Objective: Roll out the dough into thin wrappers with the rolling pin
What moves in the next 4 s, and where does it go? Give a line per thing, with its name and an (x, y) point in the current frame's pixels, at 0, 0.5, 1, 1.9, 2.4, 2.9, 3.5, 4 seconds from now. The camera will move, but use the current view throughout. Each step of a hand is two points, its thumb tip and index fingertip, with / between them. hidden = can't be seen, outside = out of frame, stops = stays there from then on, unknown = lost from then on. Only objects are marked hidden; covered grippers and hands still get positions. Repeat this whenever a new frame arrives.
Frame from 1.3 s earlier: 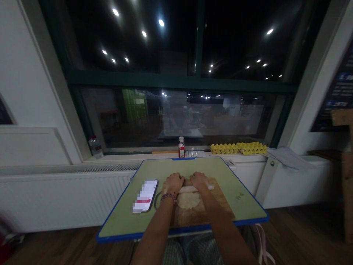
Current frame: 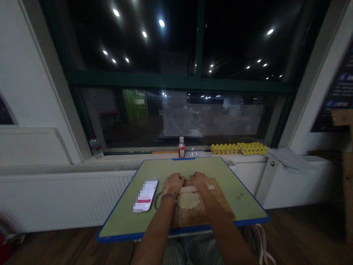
wooden rolling pin: (189, 189) (189, 189) (189, 189) (189, 189) (190, 196) (190, 200) (192, 193) (192, 193)
left hand: (182, 178)/(181, 180) (182, 178)/(181, 181) (183, 178)/(181, 180) (183, 178)/(181, 181) (184, 188)/(182, 185) (184, 202)/(184, 191) (184, 186)/(180, 180) (185, 186)/(181, 180)
right hand: (192, 176)/(194, 177) (192, 176)/(194, 177) (192, 176)/(194, 177) (192, 176)/(193, 178) (194, 187)/(192, 183) (201, 197)/(196, 190) (198, 184)/(197, 182) (199, 185)/(198, 182)

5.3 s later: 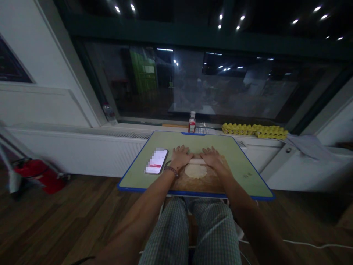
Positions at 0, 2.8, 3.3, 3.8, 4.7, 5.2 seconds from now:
left hand: (192, 154)/(188, 149) (190, 152)/(187, 150) (192, 153)/(188, 151) (190, 149)/(185, 148) (188, 146)/(185, 146) (189, 149)/(185, 148)

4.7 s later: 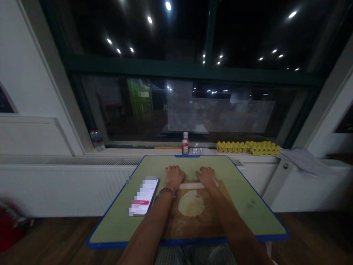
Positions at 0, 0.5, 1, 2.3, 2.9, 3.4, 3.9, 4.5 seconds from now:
wooden rolling pin: (191, 186) (191, 188) (192, 189) (195, 202) (197, 213) (196, 199) (197, 210) (195, 200)
left hand: (182, 172)/(179, 171) (183, 176)/(180, 174) (185, 180)/(183, 180) (187, 198)/(189, 187) (194, 197)/(192, 182) (189, 184)/(189, 174) (192, 195)/(193, 181) (188, 184)/(187, 172)
right hand: (198, 172)/(201, 171) (197, 175)/(201, 173) (197, 191)/(198, 180) (196, 185)/(197, 176) (197, 199)/(194, 187) (195, 188)/(192, 180) (197, 199)/(194, 185) (193, 188)/(191, 178)

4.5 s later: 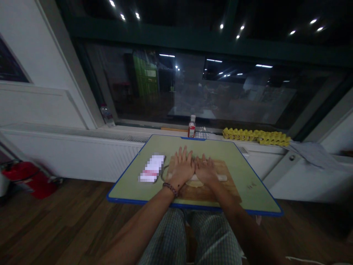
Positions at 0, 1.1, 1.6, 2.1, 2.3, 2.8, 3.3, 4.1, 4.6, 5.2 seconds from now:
wooden rolling pin: (197, 177) (196, 192) (233, 190) (235, 196) (230, 195) (223, 192) (213, 180) (202, 177) (199, 179) (198, 185)
flat round piece of dough: (195, 181) (195, 181) (197, 176) (198, 174) (198, 165) (197, 164) (198, 178) stops
left hand: (192, 162)/(192, 152) (180, 190)/(182, 181) (196, 187)/(197, 175) (190, 178)/(192, 176) (195, 167)/(190, 172) (193, 164)/(198, 164) (191, 183)/(185, 167) (195, 168)/(192, 161) (193, 165)/(193, 158) (192, 176)/(195, 165)
right hand: (196, 167)/(195, 158) (210, 197)/(209, 189) (240, 213)/(235, 203) (239, 221)/(232, 208) (236, 222)/(229, 209) (228, 217)/(225, 207) (223, 195)/(221, 186) (211, 173)/(206, 165) (202, 168)/(200, 161) (202, 174)/(200, 165)

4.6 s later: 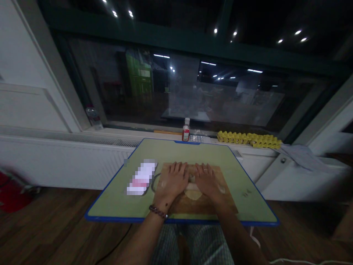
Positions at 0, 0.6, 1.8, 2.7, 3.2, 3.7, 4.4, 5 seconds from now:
wooden rolling pin: (192, 187) (191, 194) (190, 179) (192, 183) (190, 191) (192, 193) stops
left hand: (186, 173)/(187, 165) (185, 184)/(189, 172) (182, 163)/(180, 155) (188, 170)/(187, 168) (191, 184)/(191, 173) (178, 181)/(181, 174) (179, 184)/(182, 182) (180, 184)/(182, 182)
right hand: (196, 175)/(194, 167) (196, 182)/(193, 172) (199, 157)/(201, 153) unknown

